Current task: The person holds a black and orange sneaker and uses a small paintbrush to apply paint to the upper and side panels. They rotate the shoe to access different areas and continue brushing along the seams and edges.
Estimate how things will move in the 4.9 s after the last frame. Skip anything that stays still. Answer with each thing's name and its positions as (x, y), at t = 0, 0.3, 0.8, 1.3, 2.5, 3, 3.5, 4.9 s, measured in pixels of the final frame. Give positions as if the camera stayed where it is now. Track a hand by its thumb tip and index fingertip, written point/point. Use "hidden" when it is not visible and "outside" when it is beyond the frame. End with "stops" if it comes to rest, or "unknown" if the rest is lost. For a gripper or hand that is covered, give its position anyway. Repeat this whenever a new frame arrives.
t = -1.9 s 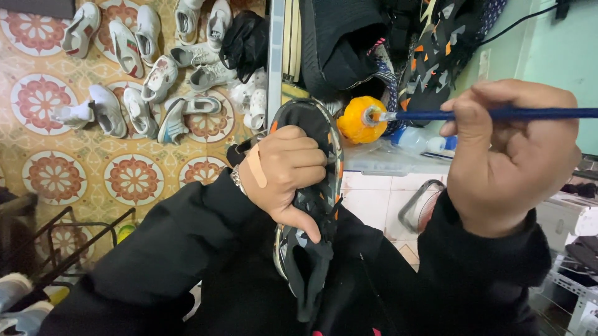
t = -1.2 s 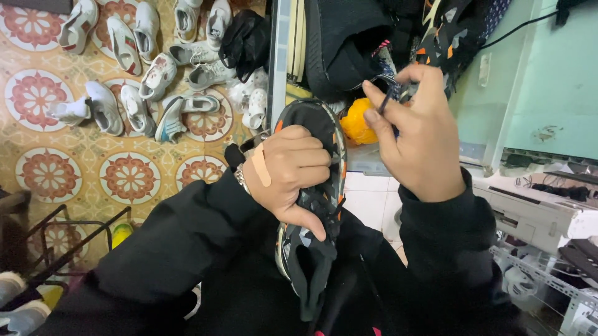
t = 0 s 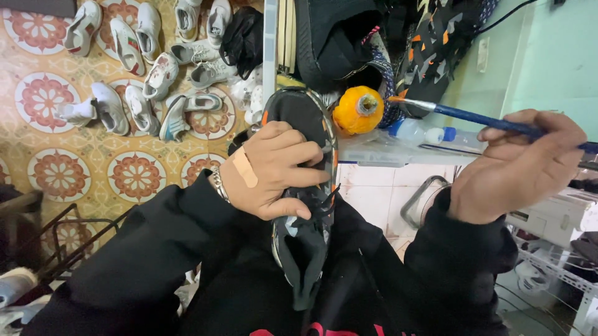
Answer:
blue-handled paintbrush: (500, 124) (486, 147) (452, 173) (442, 180) (436, 220) (438, 242) (440, 234) (473, 103)
left hand: (307, 215)/(322, 179) (292, 240)/(309, 181) (293, 245)/(282, 181) (293, 243)/(281, 181) (302, 237)/(284, 180) (303, 236)/(280, 181) (302, 233)/(284, 179) (307, 224)/(286, 175)
right hand: (568, 134)/(535, 120) (553, 165)/(518, 147) (447, 160)/(467, 171) (407, 168)/(436, 175) (402, 214)/(403, 208) (378, 212)/(381, 228) (379, 211)/(386, 235) (413, 90)/(421, 89)

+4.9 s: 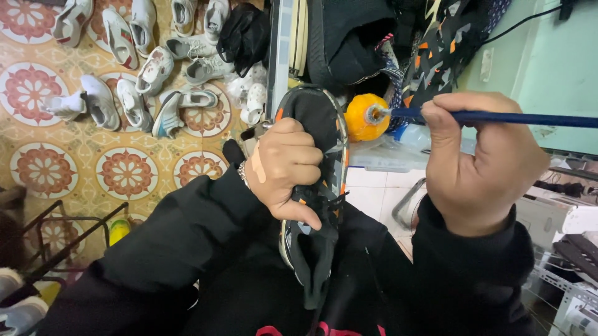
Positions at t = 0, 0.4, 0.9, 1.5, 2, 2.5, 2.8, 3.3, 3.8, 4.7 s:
blue-handled paintbrush: (491, 117) (406, 97) (403, 118) (502, 137) (504, 126) (502, 143) (488, 155) (453, 168) (444, 168) (439, 181)
left hand: (320, 229)/(296, 180) (321, 226)/(294, 180) (324, 223)/(295, 179) (322, 218)/(293, 177) (323, 215)/(294, 177) (326, 217)/(301, 178) (307, 235)/(319, 185) (310, 244)/(313, 176) (313, 241)/(313, 175) (317, 234)/(314, 175)
right hand: (432, 102)/(438, 101) (378, 106)/(386, 120) (376, 114)/(376, 96) (537, 128)/(522, 108) (587, 124)/(557, 105) (584, 163)/(554, 145) (563, 175)/(532, 156) (462, 154)/(489, 164) (453, 157)/(486, 170) (417, 165)/(458, 182)

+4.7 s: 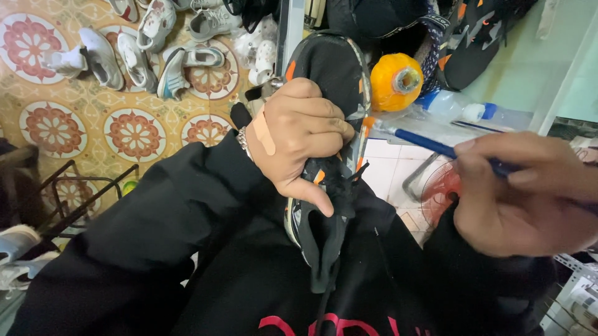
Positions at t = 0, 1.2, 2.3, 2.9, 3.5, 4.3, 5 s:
blue-handled paintbrush: (486, 163) (487, 176) (372, 150) (388, 193) (370, 210) (379, 217) (387, 223)
left hand: (330, 218)/(329, 149) (331, 215)/(330, 147) (336, 192)/(332, 155) (339, 190)/(339, 154) (341, 188)/(336, 154) (341, 185)/(342, 153) (331, 214)/(340, 152)
right hand: (459, 142)/(511, 167) (449, 139)/(485, 199) (387, 163)/(367, 119) (407, 184)/(382, 157) (391, 199)/(363, 180) (417, 195)/(394, 175) (414, 214)/(398, 220)

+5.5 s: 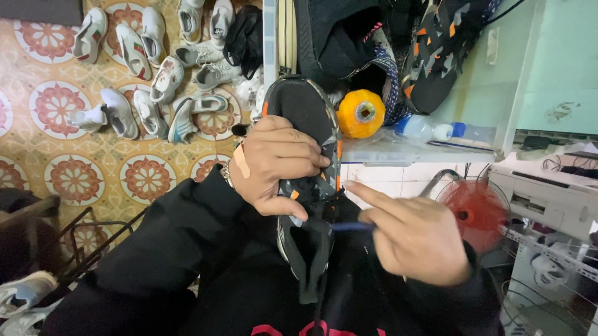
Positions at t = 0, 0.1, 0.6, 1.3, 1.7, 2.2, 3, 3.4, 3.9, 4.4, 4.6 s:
blue-handled paintbrush: (361, 226) (377, 220) (476, 184) (418, 181) (408, 192) (418, 199) (427, 200) (426, 201) (424, 204) (421, 208) (423, 210)
left hand: (308, 219)/(318, 174) (298, 226)/(316, 173) (286, 233)/(310, 155) (294, 229)/(300, 160) (297, 229)/(302, 160) (301, 224)/(303, 159) (302, 218)/(301, 160) (302, 217)/(297, 161) stops
right hand: (383, 222)/(366, 221) (406, 219)/(385, 219) (488, 175)/(506, 176) (408, 176)/(418, 173) (392, 188)/(404, 190) (408, 192)/(426, 200) (421, 192)/(435, 192) (419, 192)/(435, 193) (408, 187)/(421, 185) (405, 187)/(413, 185) (406, 190)/(421, 191)

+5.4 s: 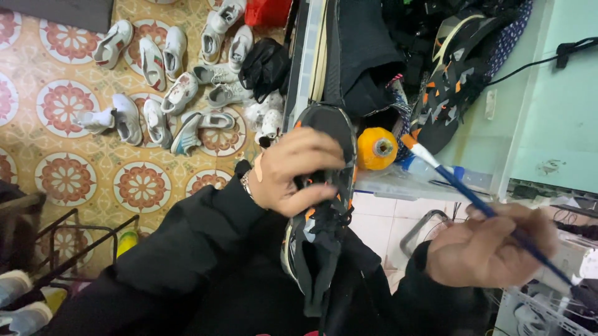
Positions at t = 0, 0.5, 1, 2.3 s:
black and orange patterned sneaker: (321, 207) (317, 202) (316, 232) (310, 249)
blue-handled paintbrush: (486, 207) (504, 187) (505, 161) (533, 157)
left hand: (336, 190)/(342, 168) (337, 102)/(326, 121) (352, 108)/(300, 144) (344, 119)/(327, 150)
right hand: (515, 213)/(543, 211) (541, 179)/(566, 171) (445, 146)/(472, 136) outside/(578, 149)

